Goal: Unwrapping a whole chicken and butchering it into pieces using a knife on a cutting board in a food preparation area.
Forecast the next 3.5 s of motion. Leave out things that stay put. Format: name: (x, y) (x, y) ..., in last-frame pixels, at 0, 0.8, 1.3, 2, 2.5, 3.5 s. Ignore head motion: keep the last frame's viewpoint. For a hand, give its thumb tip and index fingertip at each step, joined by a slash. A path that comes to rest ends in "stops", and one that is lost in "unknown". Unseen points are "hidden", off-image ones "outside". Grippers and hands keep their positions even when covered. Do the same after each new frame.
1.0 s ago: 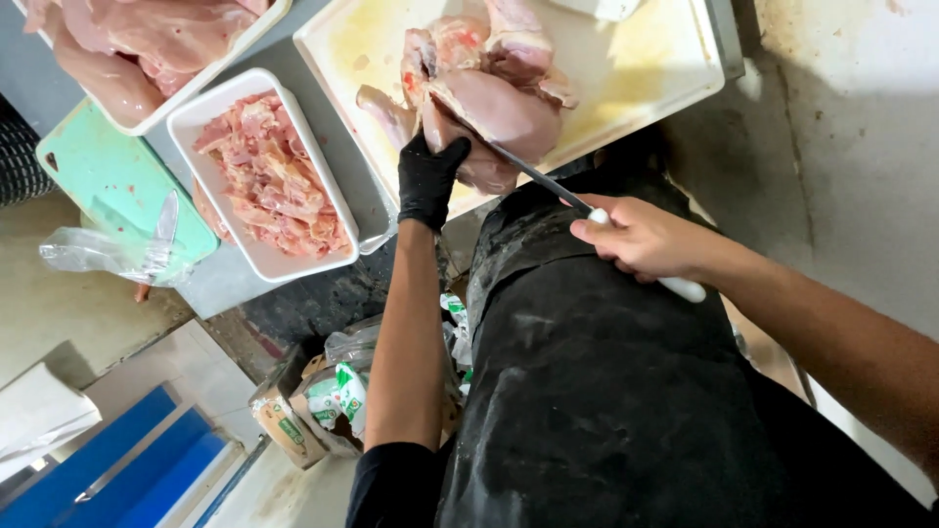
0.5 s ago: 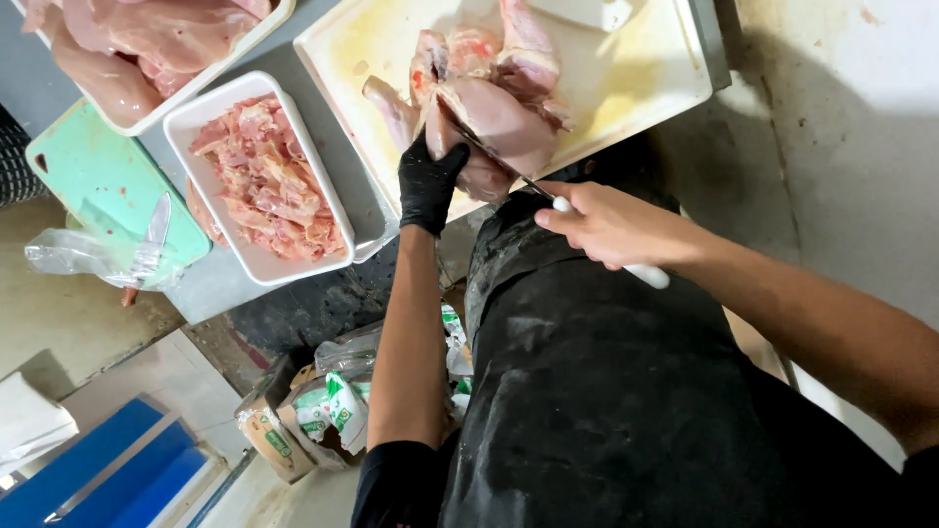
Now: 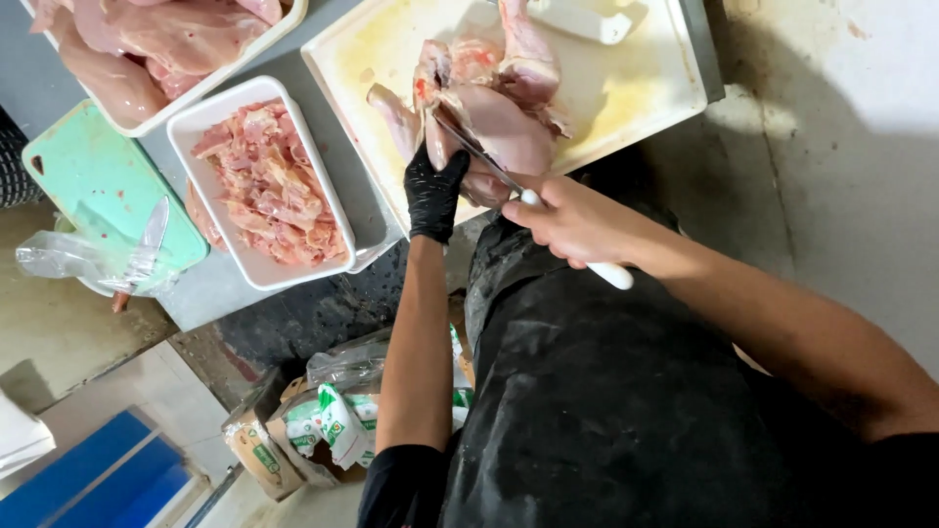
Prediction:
white-handled knife: (525, 195) (568, 228) (538, 209) (563, 209) (512, 178) (549, 157)
whole raw chicken: (478, 106) (473, 108) (476, 110) (479, 110) (417, 102) (436, 125)
left hand: (469, 146)/(442, 127) (462, 147)/(433, 131) (461, 155)/(437, 144) (462, 171)/(435, 155) (437, 202)/(409, 177) (455, 184)/(415, 170)
right hand: (520, 210)/(498, 179) (586, 256)/(595, 246) (569, 236)/(570, 211) (569, 227)/(589, 218) (516, 195)/(537, 181) (558, 172)/(590, 160)

